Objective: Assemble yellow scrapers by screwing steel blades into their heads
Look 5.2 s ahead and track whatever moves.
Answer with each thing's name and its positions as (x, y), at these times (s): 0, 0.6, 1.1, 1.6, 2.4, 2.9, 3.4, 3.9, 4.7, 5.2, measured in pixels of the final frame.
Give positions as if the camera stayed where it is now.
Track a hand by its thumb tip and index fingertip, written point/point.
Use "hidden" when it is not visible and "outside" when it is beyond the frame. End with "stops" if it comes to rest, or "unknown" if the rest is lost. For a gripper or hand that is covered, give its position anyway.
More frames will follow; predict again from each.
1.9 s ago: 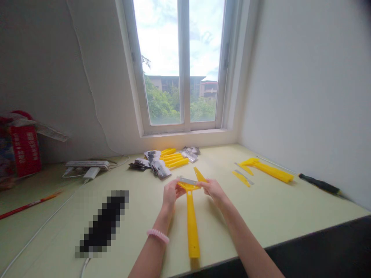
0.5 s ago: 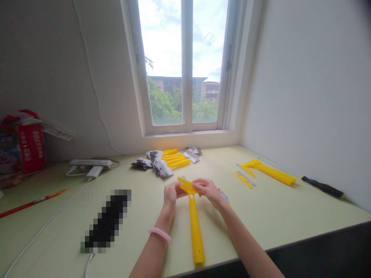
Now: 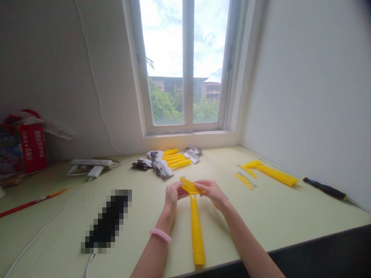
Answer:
yellow scraper handle: (196, 225) (198, 224) (199, 225) (198, 224) (199, 223) (199, 225) (199, 224) (197, 221) (183, 215) (175, 207)
yellow blade cover plate: (189, 185) (189, 185) (190, 186) (190, 187) (189, 188) (190, 188) (190, 189) (189, 187) (183, 183) (167, 182)
left hand: (183, 182)/(188, 183) (182, 183)/(187, 183) (183, 184)/(189, 184) (183, 184)/(189, 184) (182, 185)/(188, 184) (183, 183)/(188, 184) (183, 185)/(188, 186) (182, 182)/(187, 182) (186, 183)/(189, 187) (170, 183)/(172, 186)
right hand: (196, 184)/(192, 185) (196, 184)/(192, 186) (196, 184)/(193, 186) (197, 185)/(194, 186) (196, 186)/(193, 185) (196, 186)/(193, 186) (196, 186)/(194, 186) (196, 186)/(196, 183) (198, 181)/(196, 181) (191, 180)/(185, 178)

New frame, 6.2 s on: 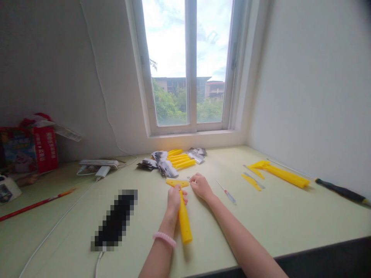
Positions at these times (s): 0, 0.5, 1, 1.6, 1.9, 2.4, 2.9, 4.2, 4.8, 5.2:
yellow scraper handle: (183, 211) (188, 220) (188, 220) (188, 219) (184, 211) (181, 206) (184, 210) (185, 212) (184, 211) (187, 210)
yellow blade cover plate: (177, 184) (193, 190) (194, 190) (193, 189) (177, 184) (170, 183) (177, 183) (182, 182) (183, 182) (187, 183)
left hand: (179, 184)/(182, 187) (195, 192)/(199, 193) (195, 192)/(198, 196) (194, 190)/(196, 194) (179, 185)/(182, 188) (174, 184)/(176, 186) (179, 184)/(180, 188) (187, 184)/(189, 191) (187, 183)/(190, 191) (183, 184)/(178, 181)

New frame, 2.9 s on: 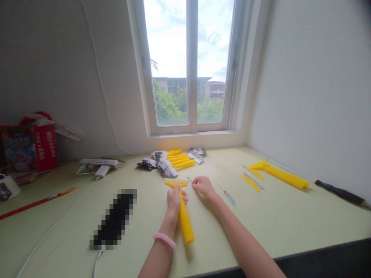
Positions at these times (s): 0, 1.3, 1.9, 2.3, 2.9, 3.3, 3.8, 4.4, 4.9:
yellow scraper handle: (183, 210) (184, 212) (184, 211) (187, 210) (189, 212) (187, 193) (177, 192) (178, 199) (180, 203)
yellow blade cover plate: (176, 183) (182, 182) (182, 182) (187, 183) (187, 182) (187, 180) (173, 169) (185, 175) (189, 177)
left hand: (179, 185)/(180, 188) (186, 184)/(188, 191) (187, 184)/(190, 191) (182, 184)/(178, 182) (193, 200)/(195, 183) (189, 200)/(194, 182) (179, 179)/(171, 170) (184, 185)/(179, 175) (188, 189)/(184, 177)
right hand: (195, 185)/(192, 185) (190, 185)/(191, 186) (191, 186)/(192, 186) (194, 185)/(196, 184) (195, 183)/(196, 183) (194, 181)/(194, 182) (194, 181)/(193, 179) (198, 178)/(197, 180) (196, 181)/(195, 183)

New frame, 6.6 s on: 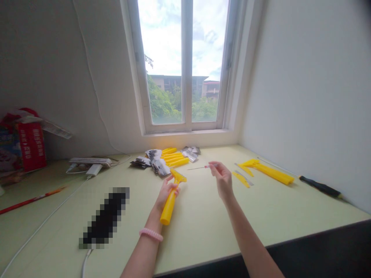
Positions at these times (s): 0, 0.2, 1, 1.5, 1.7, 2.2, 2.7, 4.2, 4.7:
small clear-handled screwdriver: (206, 167) (203, 173) (200, 175) (200, 176) (202, 176) stops
right hand: (212, 165)/(210, 164) (206, 171)/(204, 171) (203, 173)/(200, 173) (202, 174)/(202, 177) (205, 172)/(203, 176) (206, 172)/(205, 173) (206, 174)/(206, 175) (208, 174)/(206, 172) (209, 175)/(207, 168)

